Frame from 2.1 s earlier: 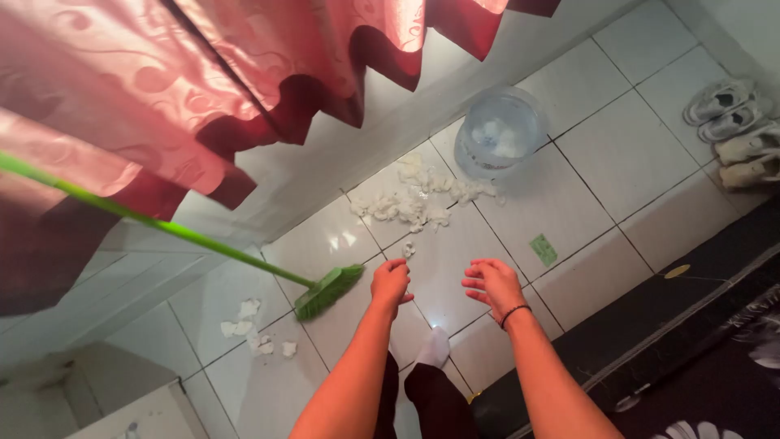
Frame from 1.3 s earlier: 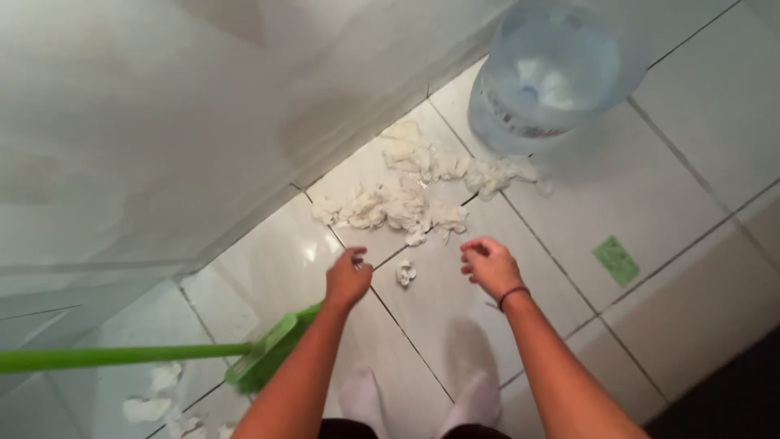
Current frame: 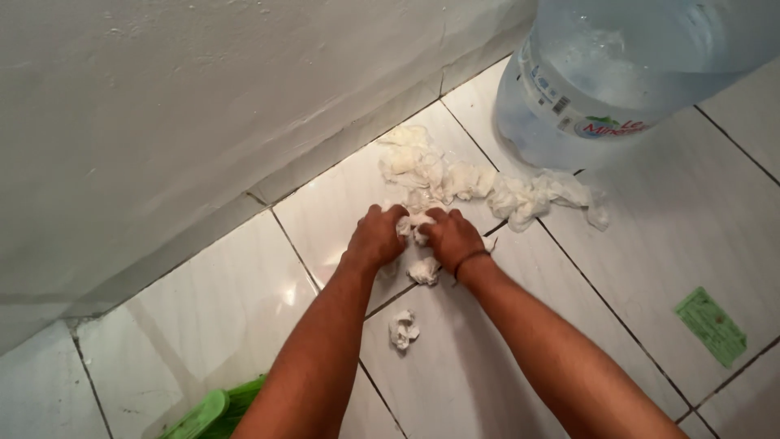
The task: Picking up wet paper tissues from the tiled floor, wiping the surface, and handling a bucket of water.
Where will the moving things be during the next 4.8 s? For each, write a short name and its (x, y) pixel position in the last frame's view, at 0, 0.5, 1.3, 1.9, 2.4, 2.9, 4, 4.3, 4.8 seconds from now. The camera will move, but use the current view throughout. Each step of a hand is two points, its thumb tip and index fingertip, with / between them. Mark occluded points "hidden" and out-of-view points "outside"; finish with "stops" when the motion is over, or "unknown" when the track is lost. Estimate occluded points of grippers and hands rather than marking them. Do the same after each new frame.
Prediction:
wad of wet white tissues: (429, 228) (451, 205) (448, 242) (430, 251) (448, 227) (398, 327) (458, 271) (483, 232) (511, 326)
small clump of wet white tissues: (400, 228) (391, 193) (411, 199) (352, 259) (360, 255) (378, 257) (424, 269) (430, 270) (484, 280)
left hand: (405, 239)/(406, 211) (381, 199)/(389, 158) (401, 210)/(413, 184) (347, 248)/(345, 215) (355, 248)/(356, 214) (373, 248)/(375, 216) (422, 258)/(431, 228) (427, 263)/(438, 235) (483, 274)/(496, 246)
right hand: (431, 240)/(423, 233) (446, 216)/(442, 197) (448, 230)/(444, 216) (371, 338)/(366, 321) (444, 234)/(433, 229) (427, 359)/(404, 345) (474, 306)/(458, 294) (494, 252)/(483, 242) (546, 365)/(521, 352)

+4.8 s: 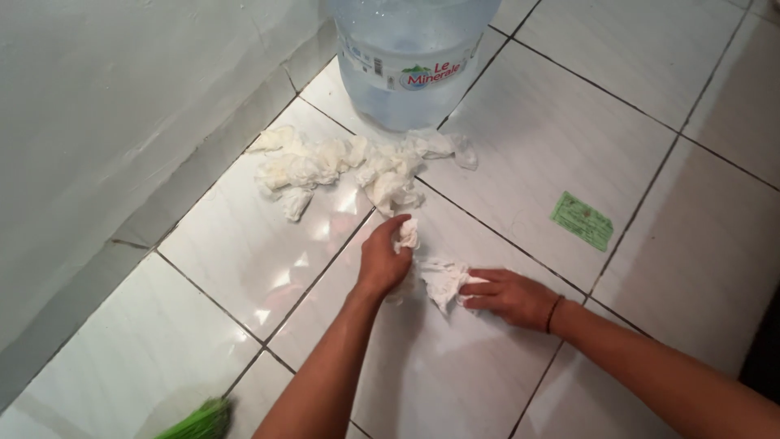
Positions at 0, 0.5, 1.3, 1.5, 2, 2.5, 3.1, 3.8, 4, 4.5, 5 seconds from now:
wad of wet white tissues: (446, 283) (414, 189) (387, 199) (424, 266) (448, 199) (606, 219) (571, 217) (567, 248) (540, 250) (479, 183) (507, 160)
small clump of wet white tissues: (406, 250) (363, 250) (355, 249) (385, 246) (427, 248) (488, 223) (461, 230) (437, 227) (435, 225) (402, 222) (395, 221)
green paper slip: (581, 221) (581, 221) (581, 221) (581, 221) (581, 221) (581, 221) (554, 220) (589, 254) (518, 252) (479, 194) (481, 167)
left hand: (403, 245)/(406, 214) (357, 243)/(359, 211) (349, 240)/(350, 209) (379, 238)/(382, 208) (425, 242)/(431, 212) (483, 224)/(501, 195) (456, 229)/(468, 201) (434, 223)/(442, 195) (434, 224)/(442, 196) (398, 221)/(403, 192) (384, 222)/(389, 193)
right hand: (493, 304)/(466, 302) (434, 200)/(431, 199) (397, 221)/(377, 212) (464, 294)/(431, 285) (465, 224)/(447, 213) (642, 232)/(637, 224) (535, 228)/(557, 212) (576, 254)/(580, 248) (508, 263)/(520, 245) (485, 194)/(483, 178) (492, 182)/(494, 158)

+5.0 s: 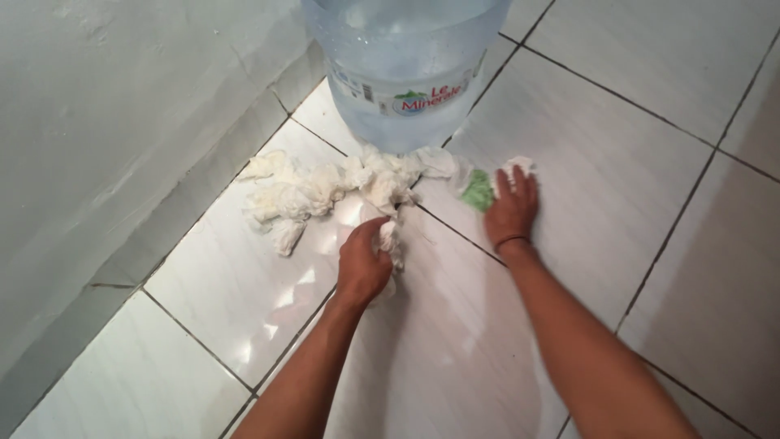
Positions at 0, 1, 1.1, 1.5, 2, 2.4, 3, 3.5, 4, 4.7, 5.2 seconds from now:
wad of wet white tissues: (512, 177) (434, 193) (431, 187) (476, 175) (405, 183) (409, 160) (373, 237) (384, 214) (418, 191) (388, 207) (409, 190)
small clump of wet white tissues: (390, 248) (345, 265) (346, 265) (330, 252) (300, 234) (380, 235) hidden hidden hidden hidden hidden
green paper slip: (479, 190) (416, 219) (415, 212) (473, 168) (396, 204) (419, 187) (370, 271) (386, 234) (421, 201) (385, 231) (408, 185)
left hand: (378, 248)/(384, 217) (337, 251)/(337, 225) (336, 255)/(337, 228) (325, 252)/(310, 219) (289, 228)/(259, 198) (360, 222)/(334, 186) (315, 251)/(313, 231) (302, 260)/(300, 244) (304, 261)/(303, 247) (298, 261)/(299, 248) (313, 286)/(298, 254)
right hand: (498, 198)/(499, 173) (436, 214)/(424, 195) (436, 205)/(423, 193) (489, 167)/(496, 151) (399, 207)/(408, 174) (420, 185)/(424, 155) (359, 281)/(336, 241) (374, 253)/(358, 234) (403, 211)/(403, 174) (378, 235)/(364, 214) (396, 205)/(404, 162)

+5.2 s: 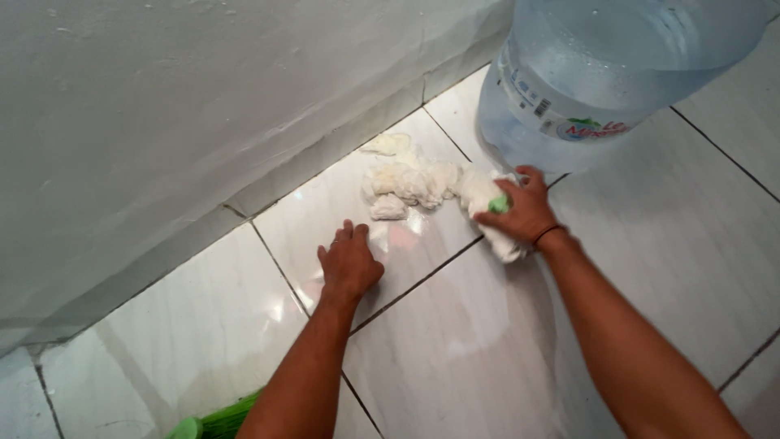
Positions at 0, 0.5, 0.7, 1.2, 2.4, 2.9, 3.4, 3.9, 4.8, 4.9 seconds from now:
wad of wet white tissues: (494, 210) (386, 264) (318, 259) (265, 244) (367, 249) (377, 200) (346, 213) (453, 167) (438, 159) (445, 148)
green paper slip: (498, 205) (395, 289) (323, 273) hidden (365, 257) (378, 182) (339, 228) (418, 165) (421, 136) (438, 126)
left hand: (367, 264)/(361, 228) (326, 267)/(322, 226) (270, 269)/(254, 245) (240, 292)/(226, 274) (310, 254)/(288, 241) (337, 265)/(316, 251) (361, 272)/(318, 245) (370, 275)/(333, 236) (376, 288)/(341, 247) (377, 289)/(343, 245)
right hand: (477, 219)/(498, 181) (383, 296)/(382, 252) (318, 281)/(307, 236) (250, 266)/(227, 245) (356, 261)/(333, 235) (360, 196)/(362, 167) (342, 234)/(324, 211) (416, 171)/(417, 143) (413, 158)/(424, 138) (424, 147)/(443, 124)

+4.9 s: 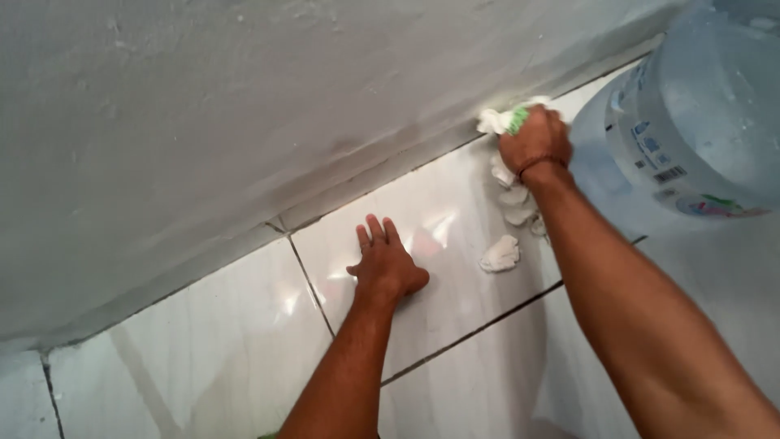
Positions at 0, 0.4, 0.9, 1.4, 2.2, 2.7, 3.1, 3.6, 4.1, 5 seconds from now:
wad of wet white tissues: (517, 146) (518, 142) (497, 215) (541, 223) (512, 229) (495, 259) (608, 291) (536, 308) (526, 328) (511, 337)
green paper slip: (518, 119) (518, 123) (477, 178) (550, 212) (482, 220) (512, 241) (595, 296) (513, 318) hidden hidden
left hand: (409, 276)/(381, 218) (405, 274)/(382, 216) (416, 262)/(389, 204) (446, 248)/(420, 191) (428, 247)/(419, 198) (411, 237)/(401, 188) (442, 250)/(433, 202) (496, 308)/(506, 264) (501, 304)/(501, 254) (491, 316)/(490, 295)
right hand: (496, 139)/(522, 120) (477, 138)/(537, 113) (473, 204)/(492, 168) (522, 232)/(565, 191) (460, 234)/(493, 194) (483, 263)/(502, 223) (570, 291)/(627, 279) (549, 318)/(605, 267) (517, 297)/(524, 296) (540, 347)/(568, 305)

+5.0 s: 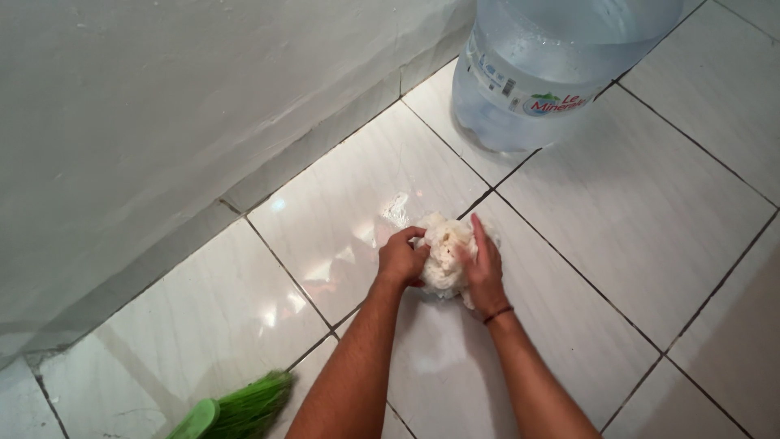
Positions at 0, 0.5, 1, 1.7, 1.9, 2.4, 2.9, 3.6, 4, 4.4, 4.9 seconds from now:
wad of wet white tissues: (446, 254) (430, 246) (407, 234) (377, 237) (377, 238) (407, 169) (461, 217) (419, 220) (547, 182) (532, 197) (476, 186)
left hand: (429, 247)/(426, 235) (393, 261)/(397, 243) (328, 232)/(333, 226) (323, 250)/(304, 198) (320, 243)/(295, 196) (321, 254)/(308, 200) (324, 252)/(310, 203) (329, 248)/(312, 204) (332, 248)/(312, 206) (350, 247)/(316, 203) (442, 231)/(439, 190)
right hand: (457, 248)/(473, 216) (393, 282)/(404, 228) (390, 261)/(384, 228) (372, 267)/(358, 229) (372, 268)/(355, 235) (394, 173)/(393, 145) (415, 232)/(428, 192) (403, 233)/(410, 205) (529, 197)/(550, 175) (518, 207)/(538, 184) (473, 192)/(488, 167)

